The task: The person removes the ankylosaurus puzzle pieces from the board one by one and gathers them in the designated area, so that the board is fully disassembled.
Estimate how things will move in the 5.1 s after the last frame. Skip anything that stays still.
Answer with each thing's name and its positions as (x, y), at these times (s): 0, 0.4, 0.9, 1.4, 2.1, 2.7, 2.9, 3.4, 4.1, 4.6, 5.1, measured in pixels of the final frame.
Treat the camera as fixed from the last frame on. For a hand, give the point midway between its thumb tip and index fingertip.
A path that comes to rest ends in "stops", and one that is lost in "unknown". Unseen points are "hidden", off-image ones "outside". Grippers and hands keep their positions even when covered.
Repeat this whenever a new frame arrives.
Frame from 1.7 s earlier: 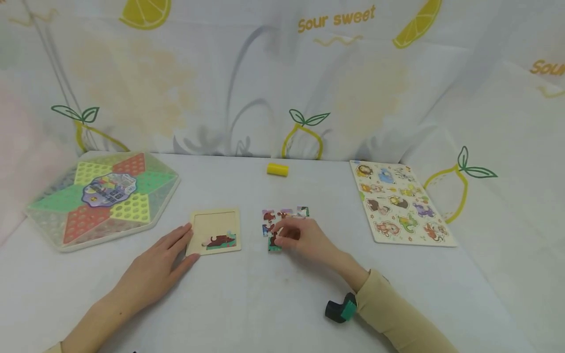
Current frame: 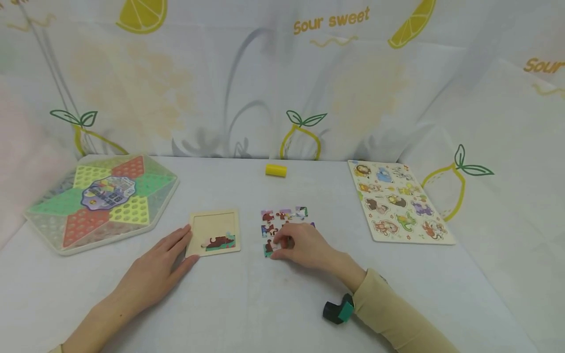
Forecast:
right hand: (268, 253) (268, 253) (260, 243) (202, 241) stops

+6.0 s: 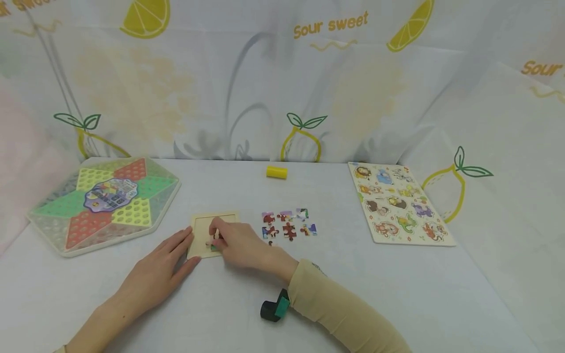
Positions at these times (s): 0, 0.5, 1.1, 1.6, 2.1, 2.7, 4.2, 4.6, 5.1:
mostly brown edge puzzle piece: (215, 243) (266, 229) (294, 242) (291, 249) (292, 248) (292, 249) (298, 248) stops
right hand: (206, 239) (255, 226) (289, 241) (290, 248) (291, 249) (290, 249) (257, 236) (221, 240) (217, 245)

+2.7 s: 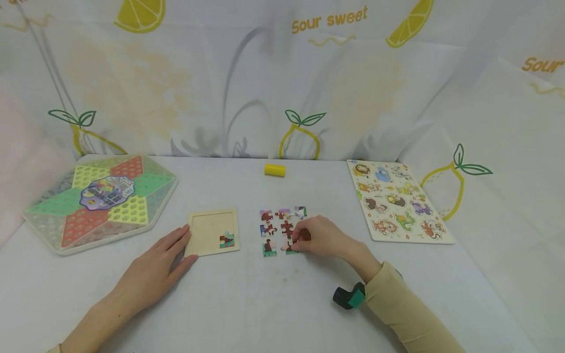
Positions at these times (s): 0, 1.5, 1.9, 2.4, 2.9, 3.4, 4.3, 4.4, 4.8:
right hand: (288, 247) (255, 234) (219, 238) (215, 244) stops

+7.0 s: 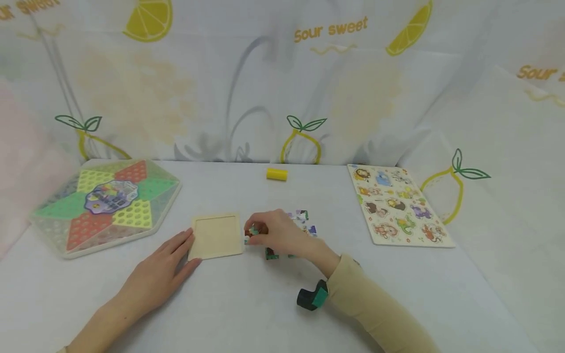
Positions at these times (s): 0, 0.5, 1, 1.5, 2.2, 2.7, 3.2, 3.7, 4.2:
teal and brown corner puzzle piece: (252, 234) (312, 236) (315, 247) stops
right hand: (242, 240) (305, 236) (309, 245) stops

